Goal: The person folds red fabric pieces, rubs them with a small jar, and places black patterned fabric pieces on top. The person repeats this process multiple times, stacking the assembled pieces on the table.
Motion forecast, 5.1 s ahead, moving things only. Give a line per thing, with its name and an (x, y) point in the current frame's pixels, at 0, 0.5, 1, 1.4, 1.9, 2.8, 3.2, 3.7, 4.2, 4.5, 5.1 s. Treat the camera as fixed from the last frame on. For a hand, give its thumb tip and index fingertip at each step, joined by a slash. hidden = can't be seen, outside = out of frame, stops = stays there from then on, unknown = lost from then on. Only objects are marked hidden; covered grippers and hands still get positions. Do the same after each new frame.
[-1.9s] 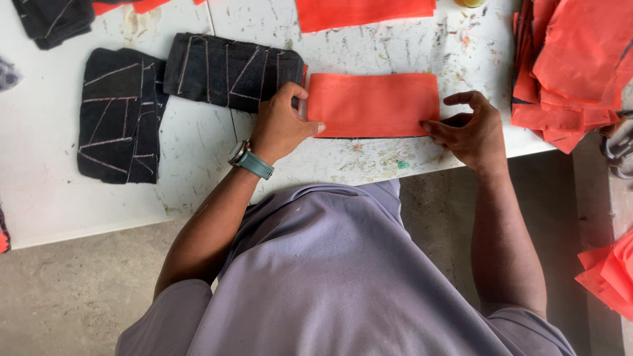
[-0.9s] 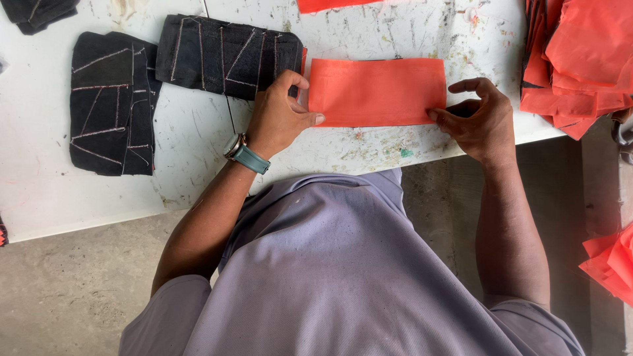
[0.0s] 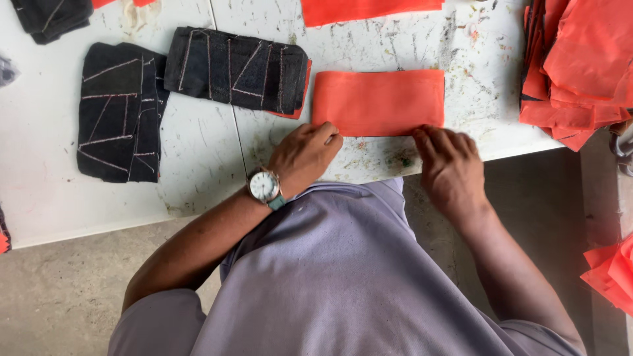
red fabric piece backed with black patterned fabric: (378, 103) (378, 100) (370, 108) (395, 116) (393, 114) (398, 111) (393, 114) (398, 107) (401, 103) (400, 102) (405, 102)
left hand: (328, 148)/(337, 139) (343, 141)/(344, 123) (315, 149)/(318, 115) (343, 168)/(337, 122) (379, 106)/(370, 89) (381, 80)/(369, 77) (370, 67)/(367, 59) (431, 122)/(427, 114) (431, 141)/(455, 122) (437, 137)/(452, 120) (449, 124)/(474, 87)
right hand: (427, 146)/(413, 127) (419, 153)/(392, 123) (467, 154)/(460, 119) (427, 117)/(442, 85) (434, 98)/(443, 93) (433, 92)/(448, 79) (427, 93)/(433, 78) (433, 89)/(442, 73) (459, 86)/(473, 59) (457, 93)/(482, 56) (491, 59)/(507, 52)

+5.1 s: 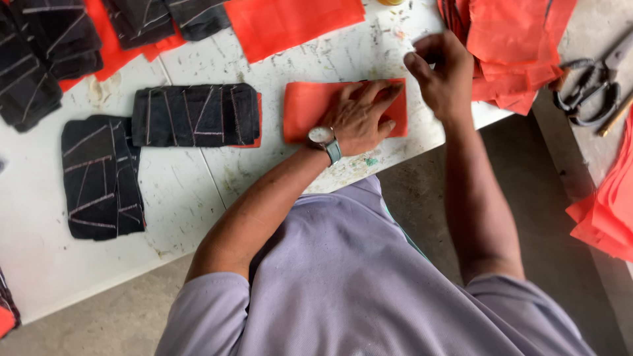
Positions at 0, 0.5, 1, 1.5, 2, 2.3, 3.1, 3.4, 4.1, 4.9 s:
red fabric piece backed with black patterned fabric: (344, 110) (345, 115) (342, 113) (338, 115) (336, 119) (339, 117) (339, 123) (336, 119) (339, 111) (339, 111)
small jar of yellow liquid: (392, 2) (392, 2) (392, 2) (392, 2) (392, 2) (392, 2) (392, 2) (373, 2) (257, 116) (355, 65)
left hand: (390, 120)/(399, 83) (309, 105)/(296, 93) (292, 97)/(278, 78) (283, 103)/(268, 96) (280, 110)/(266, 97) (298, 128)/(295, 100) (308, 137)/(284, 92) (302, 146)/(299, 120) (300, 149)/(305, 139) (308, 151)/(334, 125)
right hand: (404, 56)/(417, 46) (347, 127)/(337, 108) (325, 123)/(309, 97) (295, 140)/(278, 111) (307, 149)/(293, 127) (313, 129)/(303, 94) (396, 51)/(435, 13) (383, 4)/outside (283, 106)/(270, 69) (363, 83)/(360, 51)

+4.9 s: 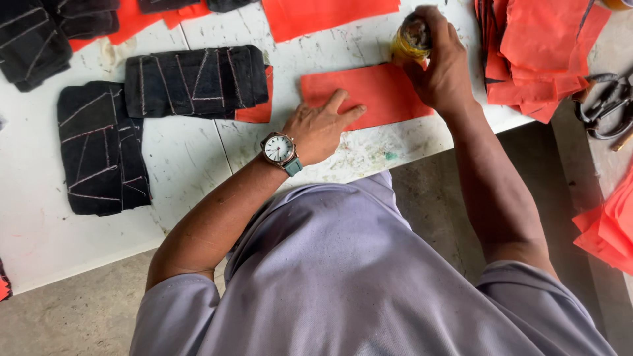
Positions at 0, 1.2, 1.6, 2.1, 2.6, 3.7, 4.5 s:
red fabric piece backed with black patterned fabric: (367, 97) (377, 110) (376, 105) (386, 106) (394, 109) (387, 101) (394, 100)
small jar of yellow liquid: (412, 40) (452, 69) (463, 73) (470, 85) (440, 111) (394, 123) (495, 66)
left hand: (330, 135)/(359, 111) (373, 141)/(389, 112) (376, 145)/(387, 114) (381, 132)/(390, 103) (369, 135)/(386, 101) (349, 139)/(382, 103) (352, 138)/(384, 101)
right hand: (398, 69)/(401, 34) (428, 87)/(443, 48) (433, 101)/(449, 66) (433, 99)/(456, 60) (415, 119)/(423, 78) (383, 161)/(377, 128) (450, 94)/(475, 59)

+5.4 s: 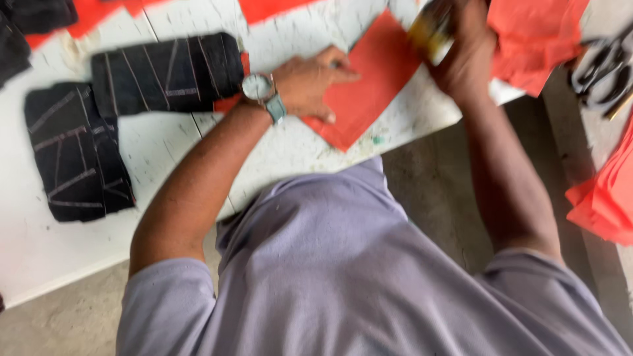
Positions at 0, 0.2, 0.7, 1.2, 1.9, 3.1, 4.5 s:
red fabric piece backed with black patterned fabric: (364, 79) (360, 80) (302, 75) (299, 81) (303, 86) (309, 89) (359, 79)
small jar of yellow liquid: (431, 30) (367, 140) (379, 92) (343, 118) (379, 87) (369, 126) (410, 47)
left hand: (329, 129)/(356, 82) (326, 125)/(348, 77) (315, 122)/(321, 85) (310, 116)/(324, 86) (312, 118)/(324, 89) (316, 118)/(325, 88) (335, 115)/(352, 69)
right hand: (395, 48)/outside (379, 152)/(371, 118) (370, 113)/(387, 68) (339, 123)/(327, 88) (377, 100)/(377, 60) (360, 129)/(357, 93) (403, 64)/(420, 29)

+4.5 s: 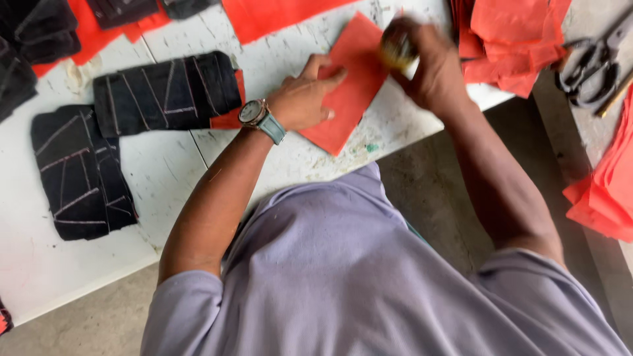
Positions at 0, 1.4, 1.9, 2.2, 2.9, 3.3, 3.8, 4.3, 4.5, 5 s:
red fabric piece backed with black patterned fabric: (346, 84) (350, 110) (275, 99) (268, 90) outside outside stops
small jar of yellow liquid: (399, 48) (396, 14) (384, 17) (378, 14) (378, 14) (378, 14) outside outside outside outside
black patterned fabric piece: (166, 94) (166, 94) (166, 94) (166, 94) (166, 94) (154, 95) (159, 94) (70, 32) (137, 60) (292, 119)
left hand: (329, 120)/(343, 74) (300, 149)/(301, 131) (241, 71)/(239, 56) (229, 59)/(234, 47) (172, 83)/(176, 66) (191, 130)/(153, 91) (176, 97)/(175, 92) outside/(17, 46) (17, 36)/(58, 41) (329, 124)/(320, 124)
right hand: (392, 65)/(405, 30) (382, 39)/outside (404, 17)/outside (401, 52)/outside outside (445, 46)/outside (400, 20)/outside (414, 11)/outside (416, 15)/outside (418, 6)/outside

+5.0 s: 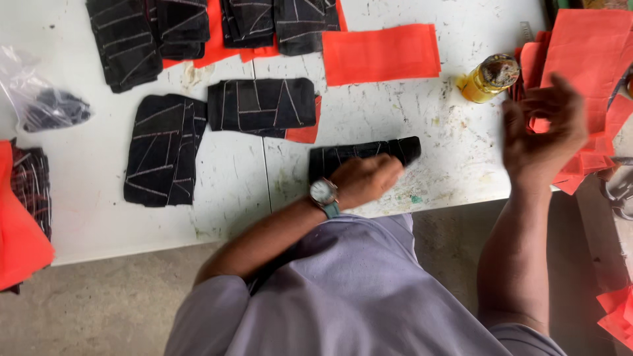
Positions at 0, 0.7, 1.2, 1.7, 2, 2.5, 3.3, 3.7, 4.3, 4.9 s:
black patterned fabric piece: (364, 163) (374, 186) (371, 180) stops
red rectangular fabric piece: (380, 54) (380, 54) (401, 64) (386, 73) (387, 71) (388, 76) (383, 75) (381, 76) (382, 76) (387, 74)
left hand: (402, 174)/(394, 172) (360, 157)/(357, 151) (331, 90)/(331, 84) (346, 81)/(347, 66) (336, 80)/(343, 68) (338, 102)/(343, 79) (338, 92)/(334, 84) (336, 101)/(332, 91) (337, 103)/(335, 86) (351, 93)/(344, 75)
right hand: (500, 106)/(540, 83) (346, 91)/(354, 88) (346, 96)/(361, 83) (366, 72)/(354, 79) (357, 85)/(354, 85) (352, 91)/(352, 93) (353, 108)/(353, 92) (350, 109)/(350, 96) (348, 100)/(348, 88) (363, 84)/(365, 78)

